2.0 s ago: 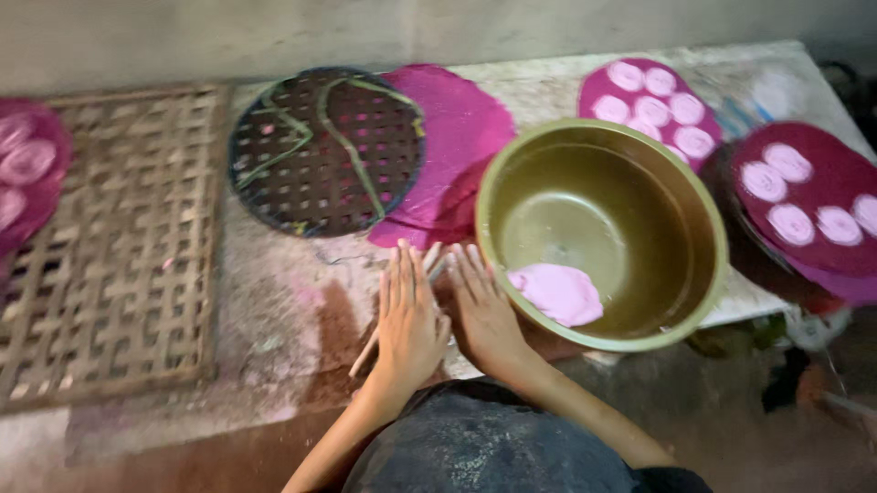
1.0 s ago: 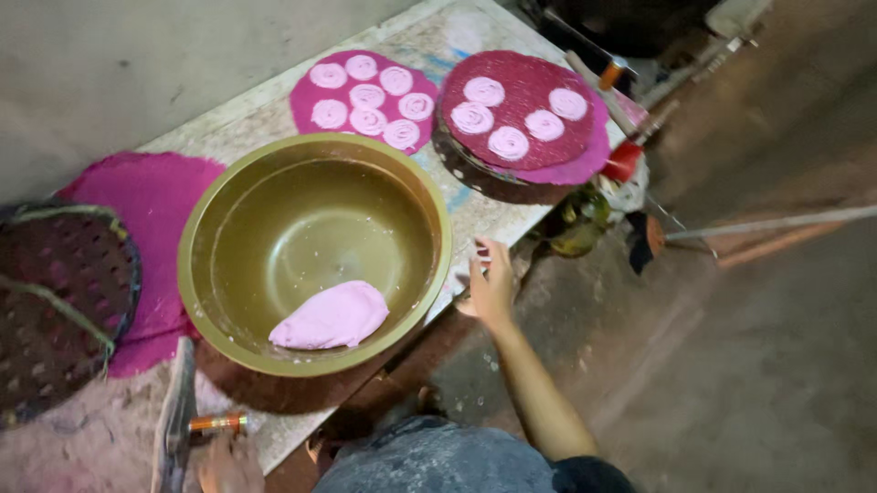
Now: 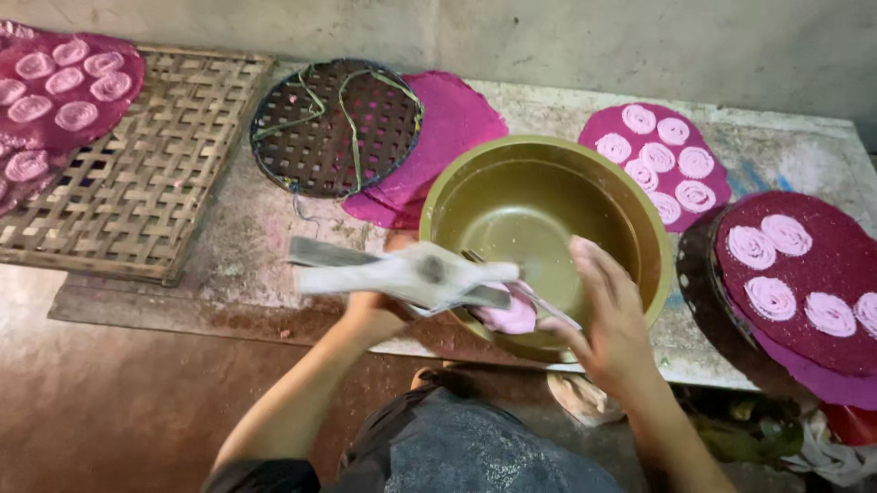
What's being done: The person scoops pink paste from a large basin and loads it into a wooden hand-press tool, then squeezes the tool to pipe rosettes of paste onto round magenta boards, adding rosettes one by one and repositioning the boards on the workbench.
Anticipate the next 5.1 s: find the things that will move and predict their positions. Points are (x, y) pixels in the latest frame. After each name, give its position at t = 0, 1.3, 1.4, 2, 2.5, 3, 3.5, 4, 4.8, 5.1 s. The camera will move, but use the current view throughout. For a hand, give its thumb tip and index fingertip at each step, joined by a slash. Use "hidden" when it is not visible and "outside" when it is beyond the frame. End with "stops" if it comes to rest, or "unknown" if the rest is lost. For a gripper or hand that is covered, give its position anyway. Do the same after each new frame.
wooden press handle with orange tube: (404, 274) (346, 251) (324, 253) stops
wooden plunger with white peg: (428, 273) (539, 274) (582, 288) (645, 284) (636, 240) (544, 206) (440, 171) (434, 177) (492, 193) (514, 209)
wooden press handle with gold tube: outside outside outside outside outside (533, 306) (444, 242) (448, 245) (490, 269) (506, 265)
metal knife: (537, 301) (537, 301) (537, 301) (537, 301) (537, 301) (526, 293) (517, 285) (507, 299) (584, 250) (587, 251)
lump of pink paste: (507, 310) (507, 310) (507, 310) (507, 310) (507, 310) (507, 310) (507, 310) (480, 302) (509, 283) (509, 283)
left hand: (402, 261)/(413, 249) (345, 260)/(326, 240) (406, 232)/(391, 196) (625, 335)/(631, 318) (639, 306)/(665, 266) (553, 277)/(517, 256) (464, 256)/(448, 224) (468, 250)/(444, 218) (500, 273)/(495, 240) (523, 284)/(518, 251)
right hand: (547, 319)/(583, 262) (631, 270)/(610, 251) (663, 273)/(647, 260) outside outside (662, 323)/(618, 302) (538, 301)/(533, 286) (532, 331)/(504, 296) (611, 263)/(591, 249) (577, 281)/(567, 271)

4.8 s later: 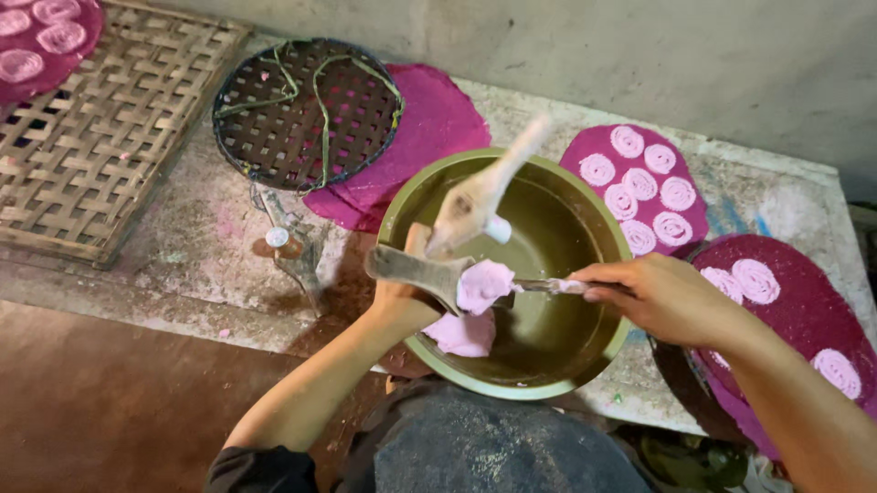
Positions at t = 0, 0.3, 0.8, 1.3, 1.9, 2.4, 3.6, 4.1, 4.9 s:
wooden plunger with white peg: (469, 207) (490, 225) (444, 186) (414, 171) (424, 177) (448, 173) (464, 171) (399, 113) (415, 132)
wooden press handle with gold tube: (459, 283) (477, 282) (447, 251) (422, 238) (427, 245) (453, 245) (449, 243) (409, 196) (431, 211)
metal knife: (548, 286) (550, 287) (530, 262) (548, 234) (528, 247) (492, 256) (474, 264) (484, 310) (507, 316)
lump of pink paste: (462, 330) (462, 330) (462, 330) (462, 330) (462, 330) (462, 330) (462, 330) (453, 314) (456, 320)
left hand: (467, 291)/(466, 256) (489, 304)/(488, 270) (463, 264)/(456, 228) (440, 239)/(429, 214) (437, 250)/(431, 226) (451, 258)/(453, 227) (458, 252)/(458, 222) (425, 206)/(406, 180) (451, 224)/(439, 193)
right hand: (577, 298)/(560, 279) (541, 312)/(532, 299) (578, 278)/(569, 259) (622, 270)/(602, 247) (593, 279)/(569, 258) (527, 279)/(516, 258) (503, 286)/(499, 266) (493, 320)/(493, 309) (503, 269)/(479, 208)

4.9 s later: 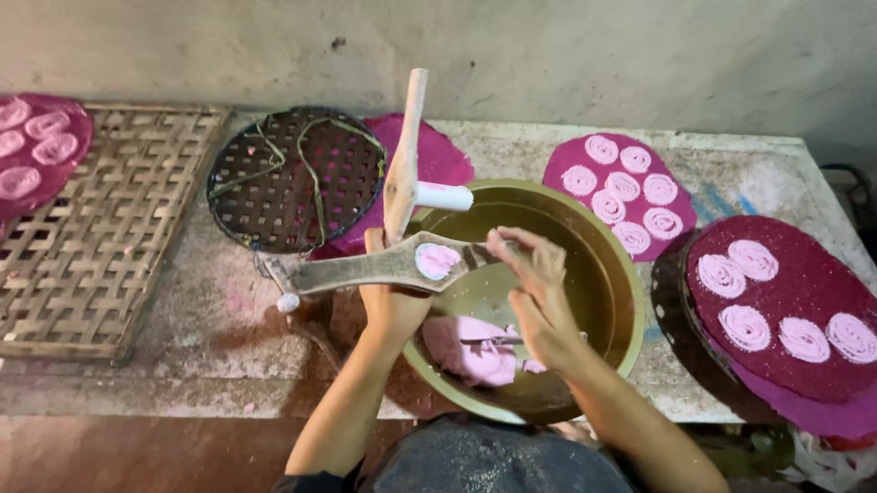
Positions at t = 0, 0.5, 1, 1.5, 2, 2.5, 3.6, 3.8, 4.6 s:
wooden plunger with white peg: (403, 189) (555, 213) outside outside outside outside outside outside outside
wooden press handle with gold tube: (432, 262) (494, 266) (767, 326) (825, 361) (806, 372) outside (835, 281) (837, 286) (843, 270)
left hand: (452, 266)/(435, 241) (515, 296)/(530, 283) (792, 363)/(800, 324) (842, 389)/(839, 359) (830, 390)/(824, 371) outside (768, 195)/(782, 197) (764, 196)/(780, 200) (771, 177)/(788, 184)
right hand: (509, 302)/(475, 251) (816, 253)/(856, 156) outside outside outside outside outside outside outside

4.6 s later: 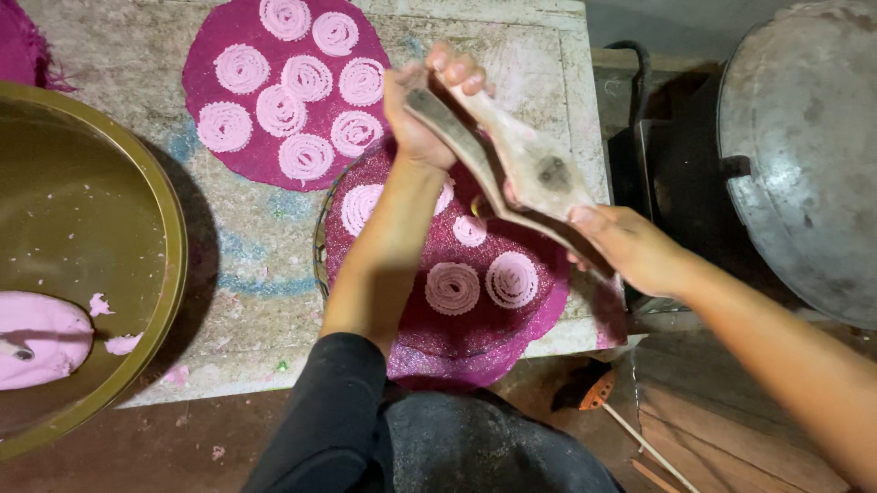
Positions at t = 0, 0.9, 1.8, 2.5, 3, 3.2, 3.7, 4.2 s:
wooden plunger with white peg: (548, 171) (536, 197) (594, 186) (651, 229) (709, 277) (713, 287) (706, 298) (652, 259)
wooden press handle with gold tube: (499, 200) (492, 224) (546, 200) (600, 227) (657, 266) (660, 274) (654, 283) (604, 247)
left hand: (410, 61)/(432, 74) (410, 97)/(427, 104) (516, 207)/(524, 184) (463, 186)/(470, 179) (461, 197)/(466, 192) (453, 191)/(450, 189) (420, 138)/(424, 128) (362, 283)/(348, 256)
right hand: (577, 211)/(570, 253) (572, 233)/(561, 275) (626, 226)/(599, 248) (669, 280)/(600, 278) (719, 335)/(640, 298) (721, 348)/(639, 308) (712, 359)/(623, 324) (669, 320)/(595, 278)

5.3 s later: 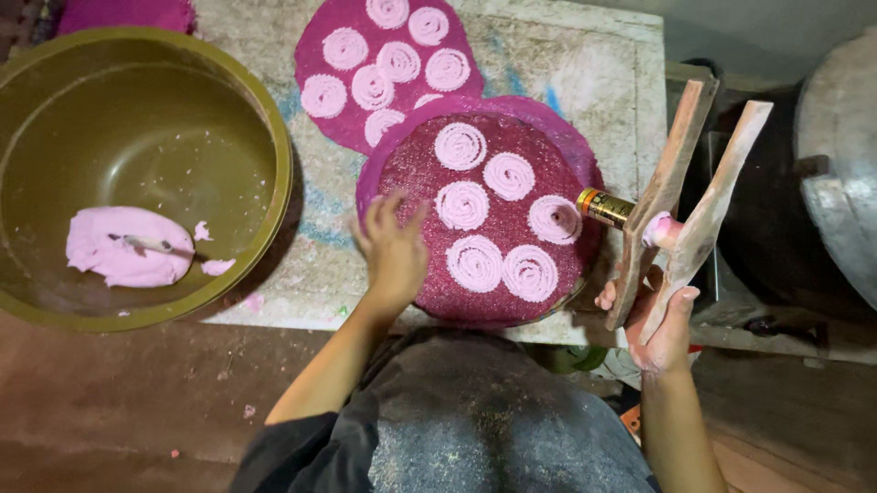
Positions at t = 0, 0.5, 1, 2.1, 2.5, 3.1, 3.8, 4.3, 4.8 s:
wooden plunger with white peg: (693, 240) (662, 241) (505, 223) (460, 182) (456, 186) (472, 193) (471, 172) (477, 178) (459, 204)
wooden press handle with gold tube: (645, 226) (616, 228) (465, 246) (423, 215) (418, 219) (440, 227) (438, 203) (447, 210) (431, 234)
left hand: (419, 242)/(423, 203) (426, 243)/(433, 209) (324, 141)/(401, 116) (278, 120)/(323, 129) (278, 115)/(320, 126) (295, 130)/(336, 139) (308, 109)/(343, 117) (320, 121)/(352, 129) (309, 140)/(336, 152)
right hand: (703, 295)/(625, 265) (673, 292)/(612, 259) (547, 238)/(524, 280) (508, 205)/(514, 232) (506, 209)/(508, 238) (522, 212)/(532, 252) (510, 195)/(525, 214) (520, 199)/(529, 228) (501, 220)/(513, 259)

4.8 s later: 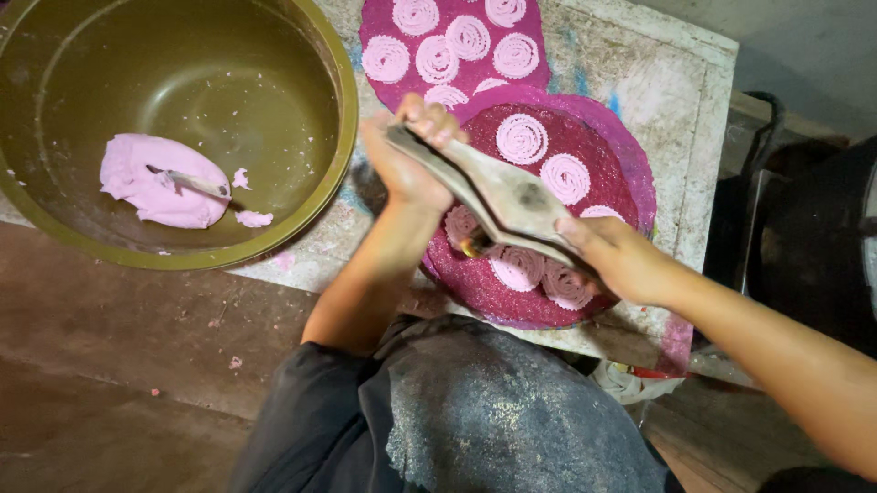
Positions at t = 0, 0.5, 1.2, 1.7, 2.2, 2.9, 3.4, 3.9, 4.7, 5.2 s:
wooden plunger with white peg: (526, 199) (496, 167) (548, 166) (550, 149) (518, 137) (563, 146) (648, 197) (680, 220) (740, 247) (712, 226)
wooden press handle with gold tube: (491, 225) (467, 192) (512, 186) (514, 170) (487, 159) (527, 158) (613, 197) (646, 214) (702, 239) (673, 223)
round tray with dark magenta mat: (533, 211) (533, 211) (533, 211) (533, 211) (533, 211) (533, 211) (533, 211) (533, 211) (536, 215) (551, 218)
left hand: (384, 105)/(410, 123) (365, 65)/(388, 86) (426, 50)/(450, 75) (430, 20)/(454, 51) (406, 60)/(446, 60) (429, 228)/(440, 216) (426, 256)/(438, 250) (422, 265)/(441, 241) (443, 161)/(458, 155) (450, 230)/(417, 208)
right hand: (565, 222)/(563, 263) (529, 195)/(520, 205) (580, 199)/(563, 216) (580, 183)/(571, 207) (547, 168)/(538, 196) (593, 187)/(557, 203) (656, 257)/(595, 244) (685, 269)/(619, 256) (720, 308)/(647, 277) (691, 283)/(646, 273)

